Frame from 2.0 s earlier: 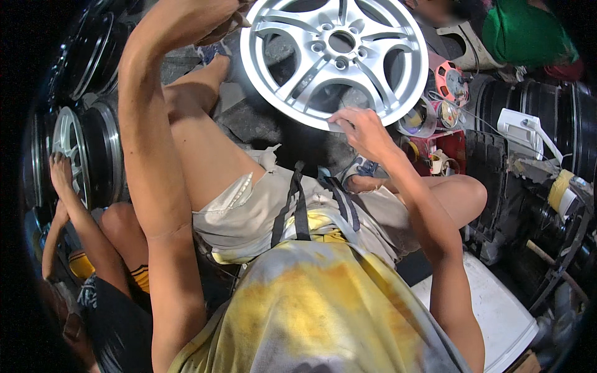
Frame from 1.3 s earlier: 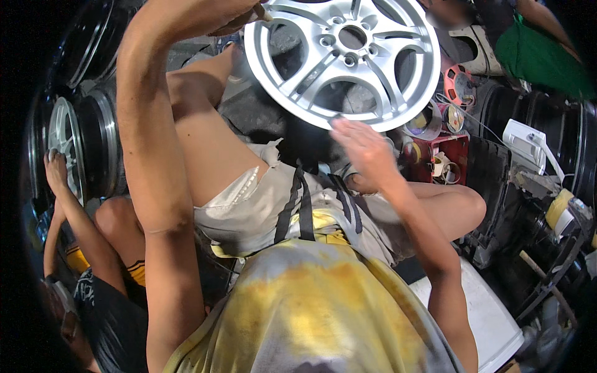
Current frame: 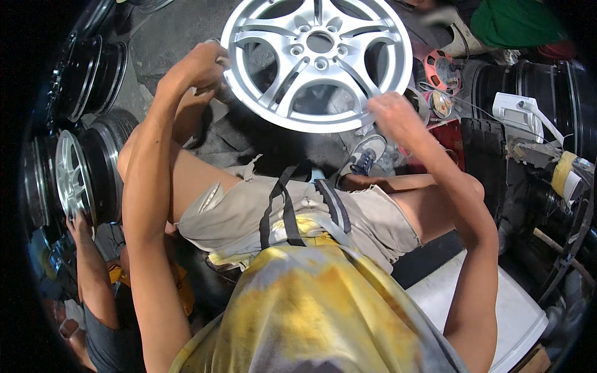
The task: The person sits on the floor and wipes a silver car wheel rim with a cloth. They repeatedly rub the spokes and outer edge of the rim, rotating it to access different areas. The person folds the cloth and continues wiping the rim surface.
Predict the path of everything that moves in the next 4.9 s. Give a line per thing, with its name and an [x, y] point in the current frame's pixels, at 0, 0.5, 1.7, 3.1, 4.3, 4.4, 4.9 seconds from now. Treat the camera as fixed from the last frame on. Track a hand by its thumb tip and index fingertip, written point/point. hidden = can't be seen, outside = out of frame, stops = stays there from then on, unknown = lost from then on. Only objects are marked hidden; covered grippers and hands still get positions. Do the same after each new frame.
silver car wheel rim: [319, 43] [322, 44] [301, 53] stops
beige wiping cloth: [216, 79] [218, 95] [237, 107] [283, 167] [284, 185] hidden hidden
small gray sandpaper piece: [368, 114] [415, 74] [330, 97] [313, 127] [302, 133] [294, 134] [309, 137]
left hand: [215, 68]/[224, 58] [236, 82]/[225, 82] [252, 130]/[254, 125] [301, 189]/[302, 183] [301, 205]/[302, 197] [297, 208]/[298, 201] [296, 218]/[297, 210]
right hand: [378, 111]/[375, 109] [424, 67]/[420, 61] [345, 109]/[335, 102] [324, 123]/[326, 121] [297, 133]/[307, 131] [291, 134]/[307, 135] [302, 138]/[309, 136]

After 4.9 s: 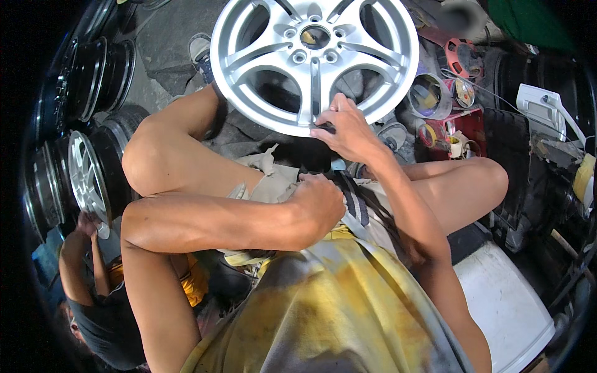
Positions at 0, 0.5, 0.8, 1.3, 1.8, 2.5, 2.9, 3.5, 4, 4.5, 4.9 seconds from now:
beige wiping cloth: hidden hidden hidden hidden [286, 131] [268, 120] [274, 106] [287, 79] [271, 69] [191, 58] [190, 63]
small gray sandpaper piece: [324, 127] [309, 115] [304, 89] [305, 73] [361, 111] [364, 115] [314, 112] [321, 114] [318, 121] [346, 119] [381, 104]
left hand: [312, 213]/[313, 205] [309, 214]/[309, 208] [302, 225]/[306, 214] [303, 217]/[303, 211] [276, 128]/[290, 118] [299, 124]/[302, 121] [277, 85]/[286, 79] [268, 84]/[284, 69] [252, 68]/[276, 51] [189, 27]/[207, 19] [194, 32]/[219, 20]
right hand: [317, 129]/[324, 126] [313, 126]/[312, 117] [305, 100]/[306, 92] [305, 81]/[303, 73] [363, 109]/[355, 104] [361, 122]/[367, 116] [317, 121]/[318, 114] [322, 119]/[327, 122] [329, 117]/[325, 122] [351, 115]/[358, 116] [386, 101]/[393, 104]

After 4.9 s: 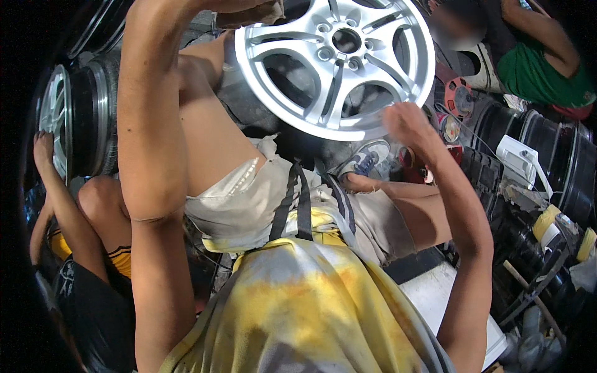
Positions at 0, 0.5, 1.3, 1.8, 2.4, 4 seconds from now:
beige wiping cloth: [254, 15] [250, 17] [291, 19] [275, 14] [271, 7] [240, 21]
small gray sandpaper piece: [381, 119] [367, 122] [397, 128] [394, 83] [405, 82] [398, 84]
right hand: [386, 118]/[391, 122] [367, 124]/[371, 125] [395, 134]/[400, 135] [391, 81]/[396, 84] [400, 85]/[407, 85] [396, 87]/[397, 78]

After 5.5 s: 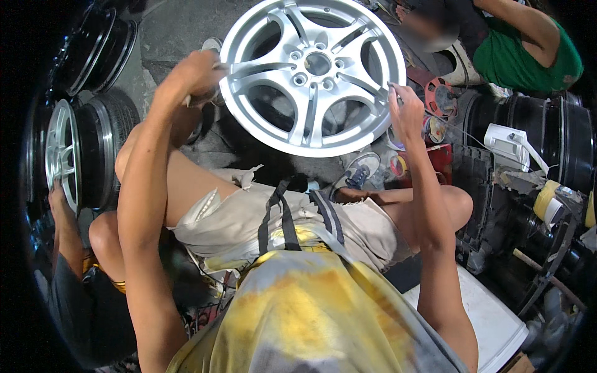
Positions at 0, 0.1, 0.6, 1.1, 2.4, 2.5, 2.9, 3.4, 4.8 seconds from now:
beige wiping cloth: [201, 95] [201, 111] [213, 69] [260, 82] [270, 130] [268, 137] [270, 144] [273, 153] hidden
small gray sandpaper piece: [393, 89] [384, 87] [361, 102] [383, 115] [362, 127] [349, 140] [363, 134] [345, 141] [330, 124]
left hand: [221, 73]/[219, 68] [225, 87]/[216, 83] [228, 50]/[220, 54] [259, 76]/[264, 68] [284, 157]/[287, 151] [286, 169]/[291, 158] [304, 172]/[305, 164] [288, 173]/[287, 164] [298, 166]/[298, 163]
right hand: [389, 92]/[389, 88] [383, 82]/[383, 83] [358, 98]/[359, 105] [379, 124]/[383, 125] [360, 132]/[362, 130] [349, 141]/[349, 138] [369, 133]/[372, 133] [344, 144]/[352, 144] [344, 135]/[337, 131]

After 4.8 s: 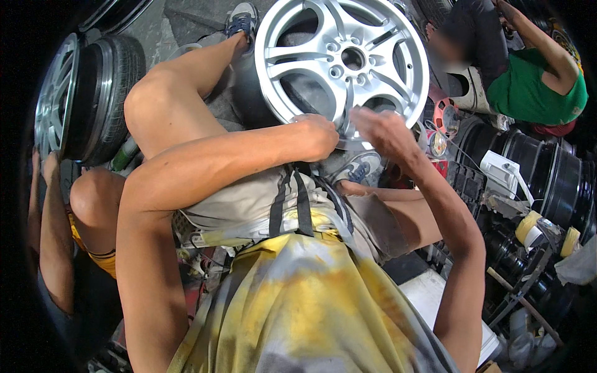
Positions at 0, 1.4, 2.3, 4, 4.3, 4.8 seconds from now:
beige wiping cloth: hidden [283, 26] [296, 20] hidden [328, 87] [389, 123]
small gray sandpaper piece: [353, 117] [342, 133] [383, 88] [444, 150] hidden hidden
left hand: [314, 150]/[314, 148] [285, 18]/[292, 16] [299, 8]/[311, 5] unknown
right hand: [364, 130]/[358, 125] [353, 139]/[349, 133] [382, 106]/[384, 93] [448, 150]/[447, 143] [420, 141]/[427, 132] [400, 140]/[391, 112]

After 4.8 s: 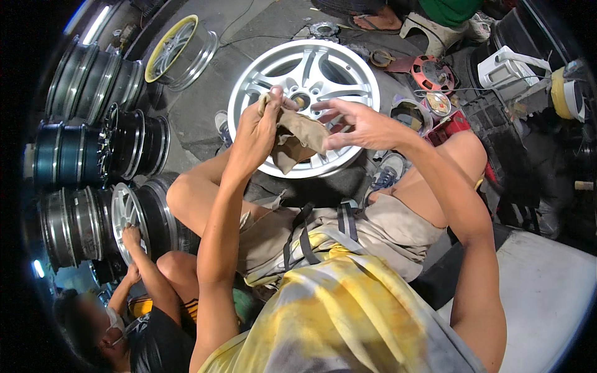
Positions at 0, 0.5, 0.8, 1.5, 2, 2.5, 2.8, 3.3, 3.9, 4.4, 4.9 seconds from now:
beige wiping cloth: [294, 135] [319, 90] [314, 91] [308, 94] [259, 85] [299, 111] [322, 88] [318, 104] [366, 148] [389, 156] [385, 152]
left hand: [281, 88]/[292, 113] [281, 106]/[288, 101] [283, 87]/[292, 92] [289, 91]/[296, 68] [248, 84]/[268, 78] [252, 113]/[255, 123] [283, 103]/[298, 100] [315, 76]/[315, 90] [373, 135]/[372, 131] [379, 160]/[378, 158] [381, 164]/[380, 157]
right hand: [323, 136]/[317, 122] [358, 67]/[335, 69] [357, 65]/[341, 66] [330, 106]/[338, 93] [369, 86]/[357, 65] [332, 111]/[331, 116] [350, 77]/[343, 78] [327, 126]/[328, 98] [483, 181]/[483, 181] [447, 154]/[450, 143] [468, 168]/[471, 164]

